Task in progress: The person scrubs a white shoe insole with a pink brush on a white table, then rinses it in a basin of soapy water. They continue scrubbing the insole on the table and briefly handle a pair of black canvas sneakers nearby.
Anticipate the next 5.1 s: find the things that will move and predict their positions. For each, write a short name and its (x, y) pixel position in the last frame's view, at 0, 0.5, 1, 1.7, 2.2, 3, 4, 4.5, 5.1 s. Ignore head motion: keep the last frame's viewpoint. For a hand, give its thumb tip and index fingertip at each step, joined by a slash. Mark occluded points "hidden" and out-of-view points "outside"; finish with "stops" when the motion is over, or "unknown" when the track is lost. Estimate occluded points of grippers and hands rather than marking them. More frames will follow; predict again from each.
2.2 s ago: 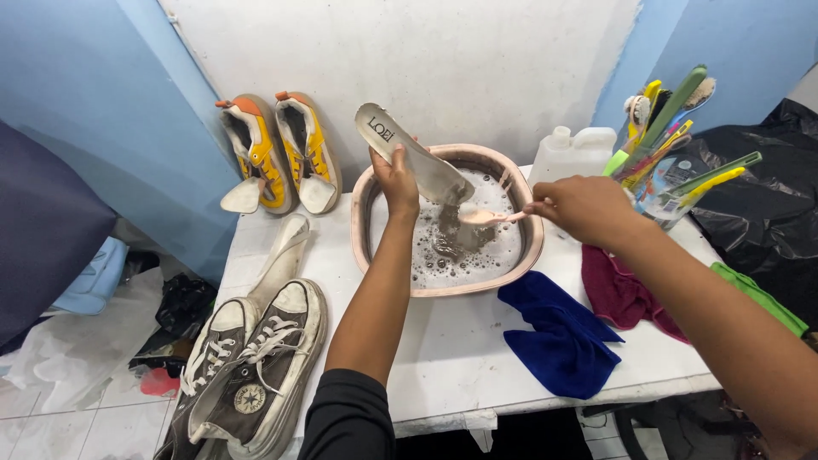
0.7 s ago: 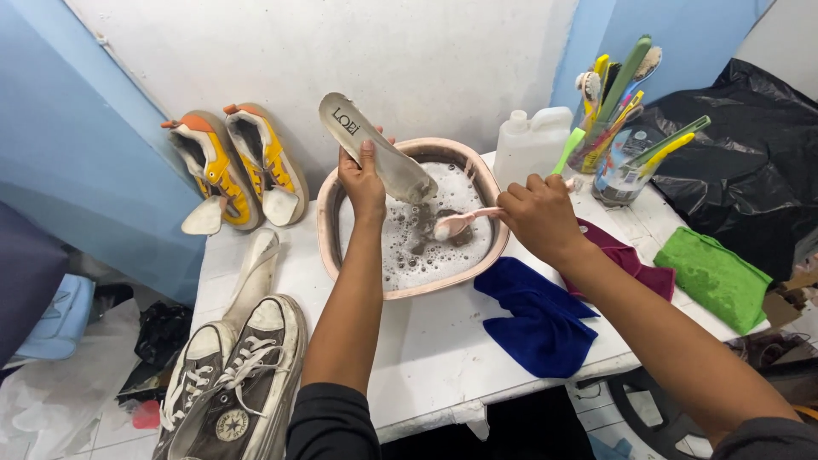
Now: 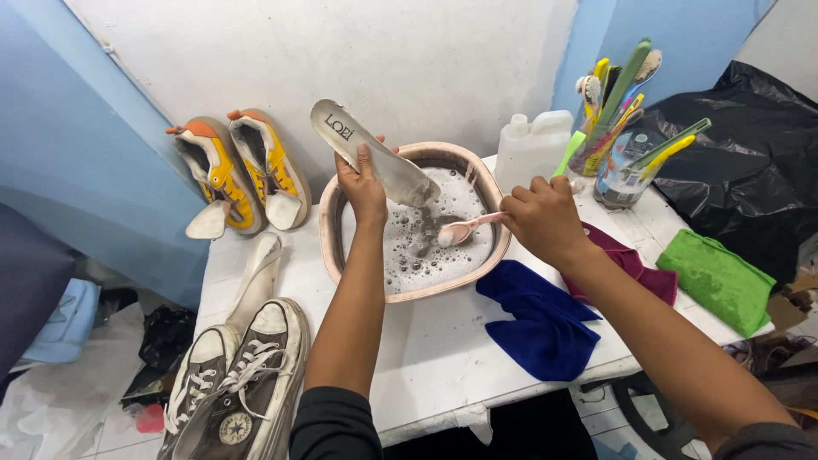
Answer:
white insole with black logo: (377, 157) (374, 162) (367, 160) (373, 163) (375, 167) (388, 239) (405, 357) (402, 366) (401, 359)
pink brush: (506, 215) (510, 217) (696, 113) (649, 124) (692, 124) (709, 131) (560, 308) (521, 317) (519, 286)
left hand: (361, 148)/(352, 136) (359, 148)/(351, 138) (353, 153)/(336, 146) (358, 153)/(346, 143) (361, 156)/(350, 148) (373, 238)/(333, 206) (431, 358)/(436, 344) (441, 363)/(442, 356) (440, 366)/(436, 355)
right hand: (501, 212)/(509, 205) (508, 218)/(515, 213) (679, 111)/(678, 117) (627, 148)/(629, 143) (684, 119)/(693, 130) (696, 131)/(715, 135) (556, 308)/(556, 309) (505, 324)/(506, 322) (495, 316)/(502, 308)

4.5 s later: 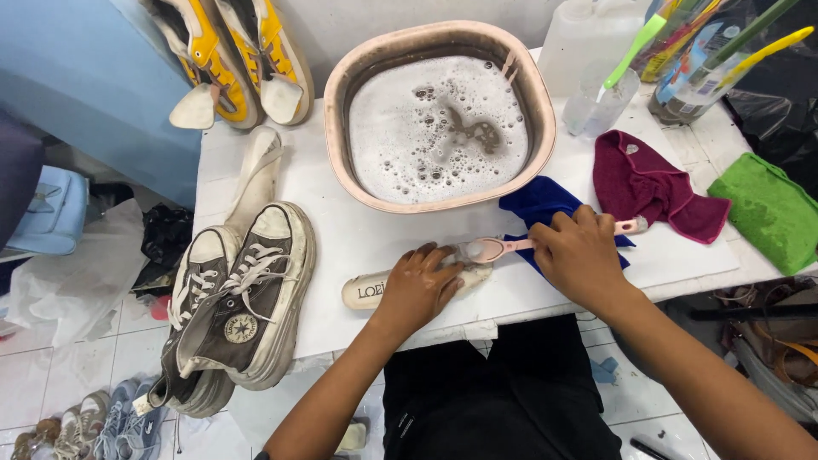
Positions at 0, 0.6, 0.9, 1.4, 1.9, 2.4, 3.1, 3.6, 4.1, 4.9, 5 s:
white insole with black logo: (417, 280) (416, 273) (413, 278) (414, 264) (413, 268) (417, 262) (417, 260) (415, 252) (412, 259) (414, 246) (415, 259)
pink brush: (552, 239) (555, 205) (564, 196) (519, 238) (514, 233) (522, 203) (522, 221) (524, 212) (510, 245) (531, 213) (517, 242)
left hand: (458, 281)/(460, 273) (456, 283)/(454, 271) (454, 278)/(450, 268) (452, 287)/(453, 276) (452, 291)/(455, 276) (452, 292)/(455, 275) (463, 289)/(455, 284) (457, 286)/(451, 284) stops
right hand: (533, 246)/(534, 243) (522, 236)/(531, 228) (539, 207)/(552, 196) (490, 255)/(510, 241) (497, 243)/(512, 218) (497, 243)/(510, 214) (499, 238)/(514, 217) (495, 254)/(511, 228) stops

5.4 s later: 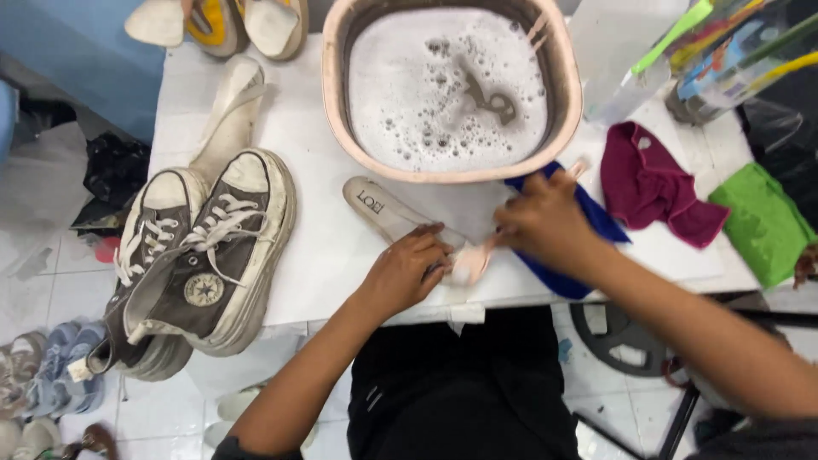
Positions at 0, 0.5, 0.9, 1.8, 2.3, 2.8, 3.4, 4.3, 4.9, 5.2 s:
white insole with black logo: (413, 230) (414, 222) (415, 224) (415, 223) (418, 231) (427, 262) (439, 263) (439, 272) stops
pink brush: (518, 220) (545, 195) (573, 174) (554, 187) (618, 213) (524, 260) (616, 218) (538, 243) (548, 235) (540, 237)
left hand: (451, 262)/(447, 261) (452, 261)/(447, 261) (452, 261)/(448, 260) (451, 263)/(449, 261) (409, 245)/(433, 222) (437, 251)/(421, 219) (436, 275)/(428, 240) (434, 274)/(436, 247) (427, 273)/(436, 248) (428, 271)/(437, 246)
right hand: (499, 230)/(513, 204) (499, 242)/(519, 215) (524, 213)/(550, 191) (512, 217)/(538, 197) (586, 210)/(609, 213) (518, 264)/(511, 257) (594, 219)/(591, 215) (526, 236)/(531, 241) (531, 229)/(536, 235) (527, 230)/(531, 234)

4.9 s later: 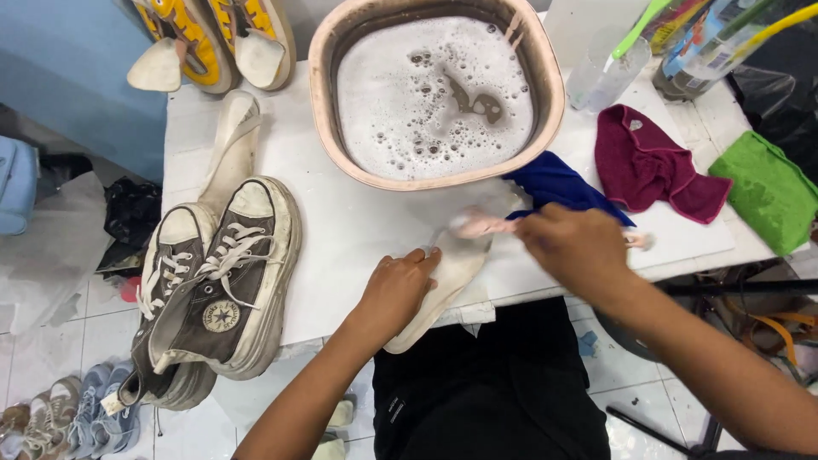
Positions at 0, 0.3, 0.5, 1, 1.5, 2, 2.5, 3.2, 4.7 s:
pink brush: (547, 231) (540, 234) (601, 201) (543, 215) (551, 222) (561, 227) (711, 179) (552, 217) (600, 174)
left hand: (431, 278)/(439, 253) (432, 276)/(440, 251) (432, 278)/(438, 249) (430, 275)/(438, 252) (428, 273)/(438, 250) (429, 276)/(437, 251) (433, 275)/(434, 246) (473, 279)/(476, 225) (466, 316)/(483, 220)
right hand: (530, 227)/(535, 232) (526, 229)/(530, 233) (557, 201)/(563, 201) (528, 214)/(531, 216) (528, 220)/(530, 220) (540, 220)/(550, 221) (674, 172)/(685, 171) (519, 218)/(537, 227) (534, 210)/(581, 187)

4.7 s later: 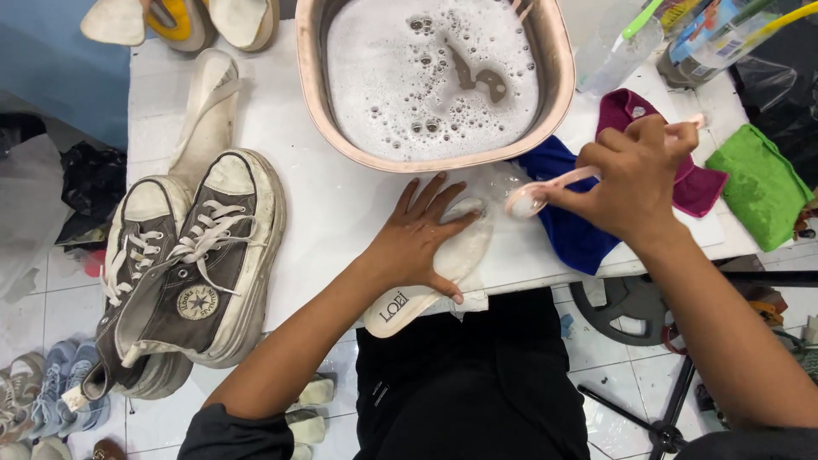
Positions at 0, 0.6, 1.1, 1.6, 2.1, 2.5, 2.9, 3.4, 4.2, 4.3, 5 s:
white insole with black logo: (431, 268) (430, 266) (433, 266) (431, 268) (431, 264) (429, 266) (429, 267) (429, 273) (445, 247) (447, 245) (439, 250)
pink brush: (601, 167) (545, 192) (562, 164) (591, 145) (545, 180) (542, 170) (557, 153) (580, 156) (543, 196) (543, 189) (497, 209)
left hand: (458, 310)/(479, 211) (462, 301)/(477, 229) (463, 304)/(475, 224) (461, 305)/(474, 217) (461, 279)/(473, 225) (457, 282)/(474, 222) (459, 287)/(472, 217) (457, 284)/(470, 218) (442, 227)/(445, 216) (441, 242)/(444, 221) (422, 325)/(447, 235)
right hand: (531, 202)/(579, 179) (495, 228)/(531, 202) (504, 219)/(538, 188) (525, 187)/(563, 161) (492, 233)/(522, 202) (493, 227)/(520, 192) (495, 218)/(527, 184) (514, 188)/(559, 164) (488, 222)/(520, 205) (491, 221)/(519, 201) (462, 255)/(480, 230)

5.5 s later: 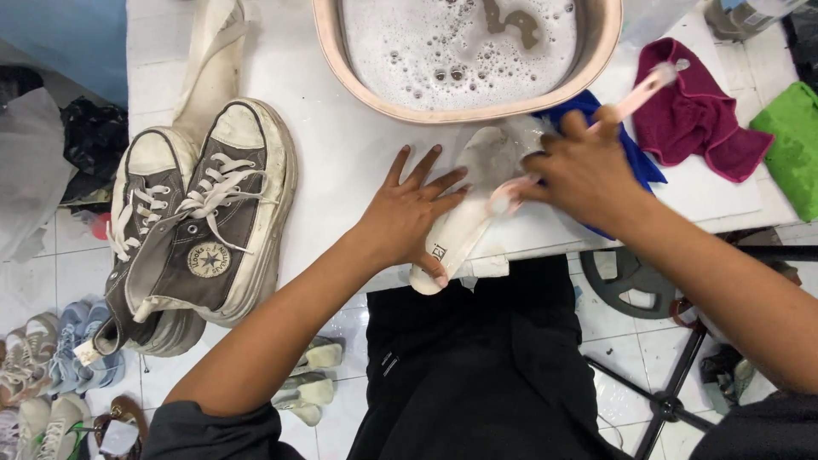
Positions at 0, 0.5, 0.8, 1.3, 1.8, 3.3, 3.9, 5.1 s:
white insole with black logo: (461, 215) (467, 219) (460, 223) (465, 215) (466, 217) (474, 219) (475, 221) (472, 233)
pink brush: (579, 142) (583, 145) (531, 197) (561, 165) (587, 151) (598, 157) (607, 169) (583, 236)
left hand: (442, 293)/(469, 199) (447, 295)/(472, 200) (445, 294)/(469, 196) (443, 297)/(469, 200) (447, 297)/(471, 196) (462, 311)/(455, 221) (403, 247)/(415, 238) (444, 265)/(425, 230)
right hand: (505, 214)/(526, 188) (487, 221)/(509, 197) (492, 224)/(510, 198) (494, 215)/(521, 195) (510, 196)/(538, 178) (517, 183)/(544, 170) (516, 193)/(542, 179) (561, 242)/(511, 233)

